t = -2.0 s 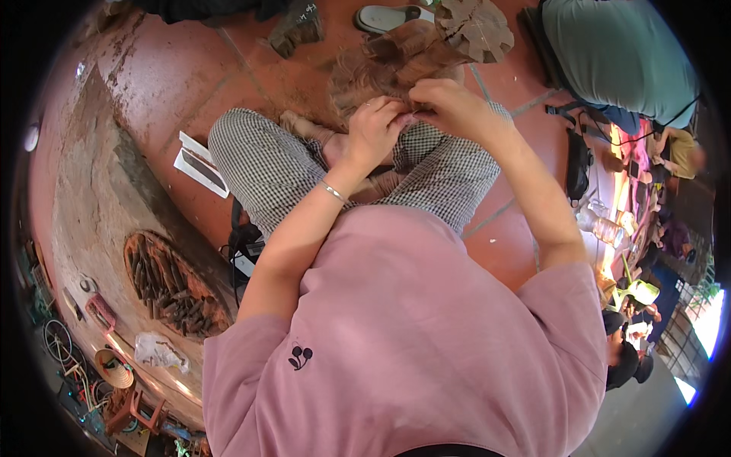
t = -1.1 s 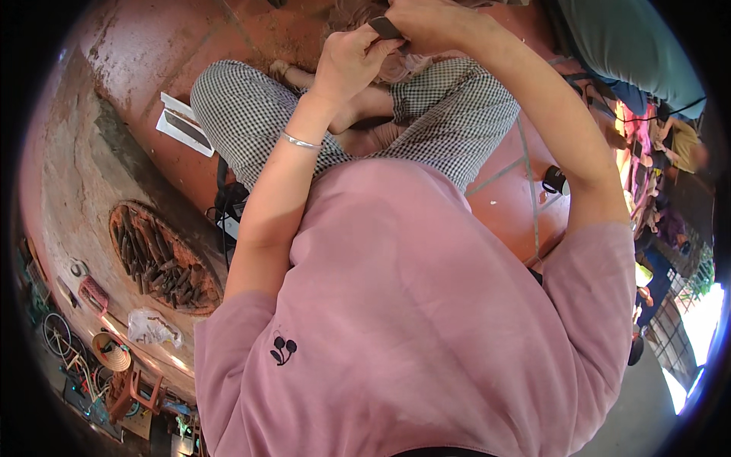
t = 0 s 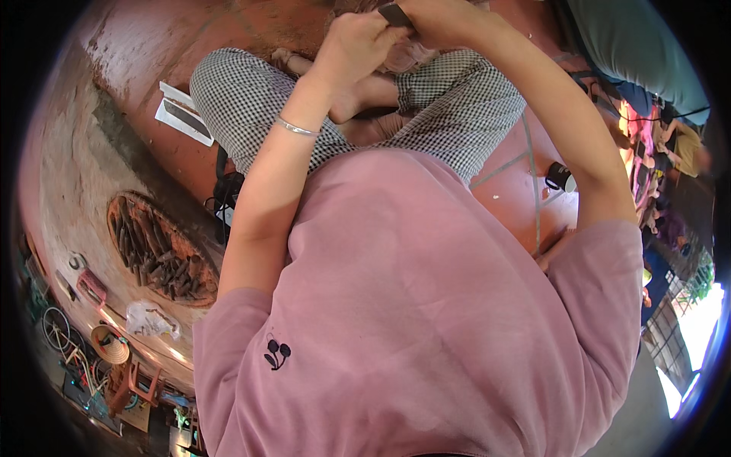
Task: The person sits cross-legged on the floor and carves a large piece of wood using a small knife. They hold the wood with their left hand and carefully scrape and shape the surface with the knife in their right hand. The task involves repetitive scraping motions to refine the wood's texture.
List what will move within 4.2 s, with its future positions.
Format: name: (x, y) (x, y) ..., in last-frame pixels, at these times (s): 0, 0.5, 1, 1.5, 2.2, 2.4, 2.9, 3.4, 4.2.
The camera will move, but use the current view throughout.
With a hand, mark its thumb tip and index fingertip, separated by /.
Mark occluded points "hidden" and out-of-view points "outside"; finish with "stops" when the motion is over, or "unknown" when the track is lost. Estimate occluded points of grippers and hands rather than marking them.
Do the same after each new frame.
flat dark steel carving knife: (395, 17) (396, 8) (384, 6) (390, 6) (398, 6) (406, 18) (395, 1) (386, 1) (384, 10)
left hand: (407, 32)/(403, 29) (398, 26)/(399, 18) (386, 13)/(389, 5) (376, 4)/outside (410, 24)/(399, 20) (416, 32)/(401, 29) (390, 11)/(390, 5) (386, 10)/outside (391, 19)/(380, 23)

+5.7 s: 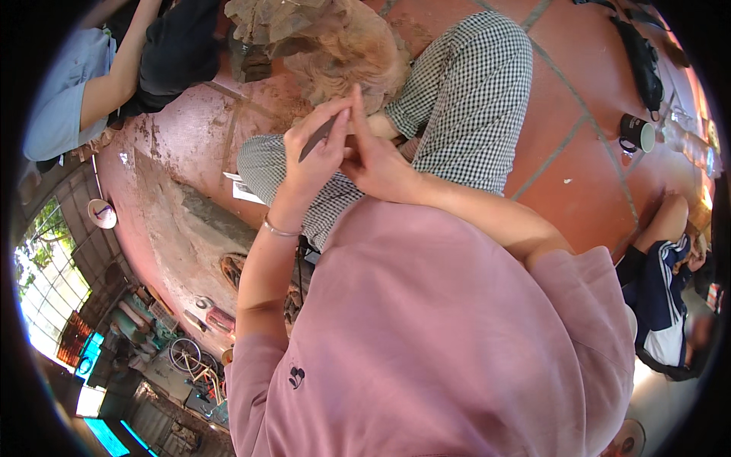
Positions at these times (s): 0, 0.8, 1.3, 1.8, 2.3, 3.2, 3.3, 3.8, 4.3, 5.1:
flat dark steel carving knife: (329, 127) (322, 87) (328, 96) (329, 107) (330, 111) (394, 153) (419, 152) (414, 111) (383, 92) (388, 90)
left hand: (345, 110)/(348, 99) (340, 82)/(341, 77) (348, 87)/(352, 77) (345, 94)/(351, 83) (344, 98)/(350, 87) (381, 150)/(390, 136) (397, 151)/(405, 136) (405, 128)/(399, 119) (404, 142)/(348, 102) (429, 144)/(330, 89)
right hand: (346, 162)/(363, 87) (338, 143)/(357, 69) (338, 143)/(368, 72) (338, 142)/(367, 74) (334, 143)/(365, 76) (398, 118)/(384, 106) (404, 125)/(395, 115) (403, 83)/(387, 72) (401, 78)/(394, 74) (398, 74)/(383, 65)

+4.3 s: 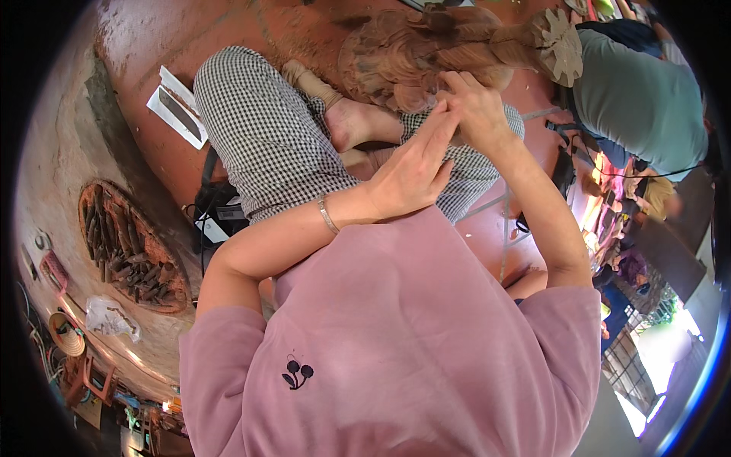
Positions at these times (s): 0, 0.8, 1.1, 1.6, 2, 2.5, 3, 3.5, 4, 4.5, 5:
flat dark steel carving knife: (448, 112) (460, 115) (458, 114) (452, 106) (448, 99) (443, 92) (441, 130) (485, 131) (469, 120) (435, 68) (453, 58)
left hand: (449, 160)/(458, 107) (477, 175)/(481, 97) (479, 173)/(475, 91) (480, 160)/(467, 76) (462, 143)/(456, 73) (432, 101)/(425, 90) (444, 126)/(440, 135) (439, 156)/(435, 164) (442, 128)/(441, 118) (424, 84)/(433, 66) (441, 69)/(449, 59)
right hand: (448, 108)/(445, 101) (450, 104)/(444, 88) (443, 98)/(443, 87) (443, 98)/(448, 87) (450, 93)/(446, 83) (431, 103)/(429, 94) (444, 126)/(440, 104) (464, 121)/(462, 107) (456, 117)/(460, 109) (435, 80)/(432, 69) (438, 74)/(436, 65)

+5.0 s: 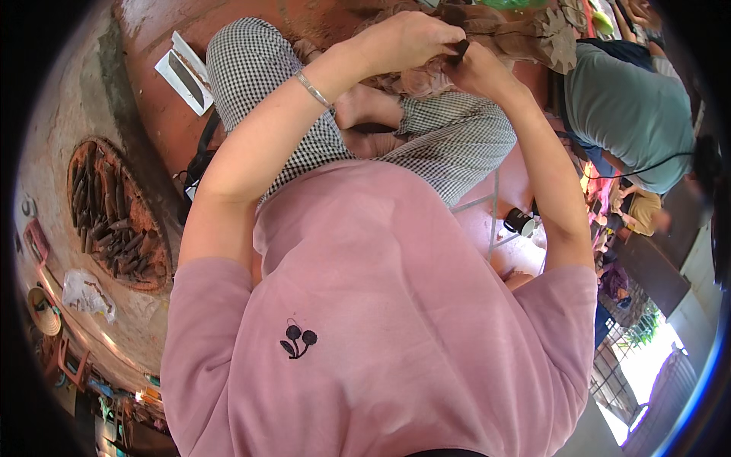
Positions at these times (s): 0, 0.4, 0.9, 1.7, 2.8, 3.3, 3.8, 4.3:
flat dark steel carving knife: (459, 49) (459, 52) (461, 40) (441, 20) (434, 25) (417, 92) (417, 77) (423, 71)
left hand: (448, 55)/(456, 47) (449, 58)/(451, 50) (459, 48)/(452, 40) (451, 24)/(438, 24) (440, 34)/(431, 28) (414, 92)/(427, 86) (416, 70)/(433, 70) (428, 70)/(440, 68)
right hand: (443, 64)/(441, 56) (441, 66)/(442, 58) (442, 58)/(437, 47) (439, 56)/(438, 49) (436, 52)/(443, 45) (379, 116)/(418, 90) (385, 88)/(408, 70) (388, 83)/(416, 65)

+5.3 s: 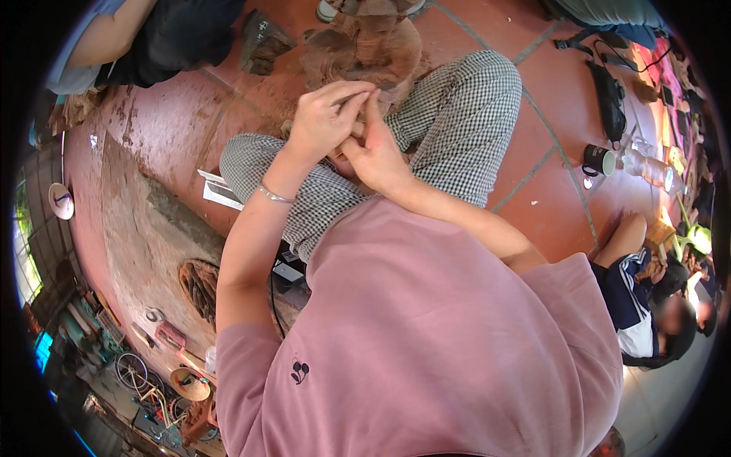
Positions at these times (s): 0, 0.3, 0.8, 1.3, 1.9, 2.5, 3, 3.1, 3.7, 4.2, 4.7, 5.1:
flat dark steel carving knife: (356, 98) (357, 110) (354, 102) (357, 107) (380, 111) (383, 120) (377, 121) (376, 116) (343, 91) (332, 77) (364, 53) (346, 44)
left hand: (361, 95)/(367, 86) (359, 103)/(365, 95) (355, 97)/(362, 88) (358, 101)/(367, 94) (379, 115)/(388, 106) (376, 142)/(390, 116) (367, 125)/(380, 112) (366, 121)/(379, 108) (338, 92)/(348, 82) (321, 79)/(334, 71) (356, 63)/(348, 59) (328, 60)/(325, 58)
right hand: (339, 139)/(376, 88) (340, 155)/(374, 98) (335, 144)/(371, 95) (338, 143)/(374, 97) (364, 157)/(367, 109) (368, 169)/(363, 124) (360, 167)/(369, 113) (358, 161)/(369, 106) (323, 142)/(361, 89) (317, 132)/(343, 78) (374, 75)/(370, 58) (368, 63)/(358, 49)

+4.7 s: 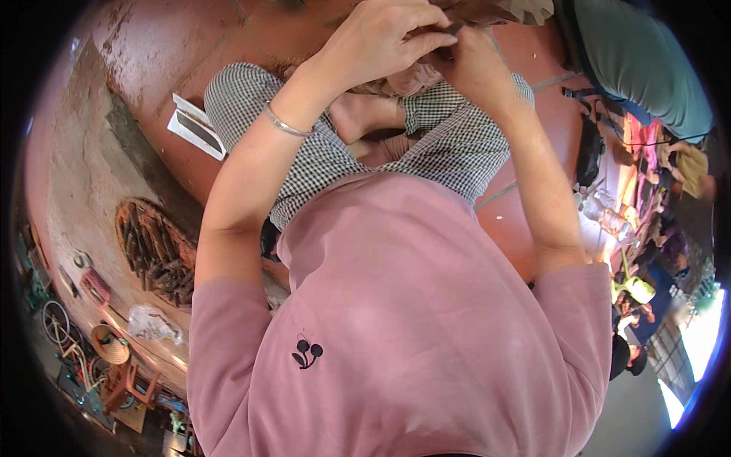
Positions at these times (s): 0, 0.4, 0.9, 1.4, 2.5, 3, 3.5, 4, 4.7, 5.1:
flat dark steel carving knife: (440, 31) (420, 15) (406, 17) (402, 6) hidden (417, 23) (407, 4) (410, 25) (390, 28) (381, 24)
left hand: (446, 37)/(436, 29) (415, 20)/(409, 16) (402, 22)/(398, 18) (395, 7)/(392, 9) outside (412, 20)/(406, 18) (411, 7)/(404, 6) (412, 21)/(407, 17) (390, 15)/(385, 16) (388, 17)/(385, 21)
right hand: (427, 54)/(429, 38) (417, 41)/(413, 24) (419, 45)/(415, 31) (419, 33)/(410, 22) (414, 29)/(413, 20) (423, 47)/(410, 33) (422, 37)/(411, 28) (420, 41)/(416, 35) (411, 49)/(407, 37) (412, 49)/(405, 37)

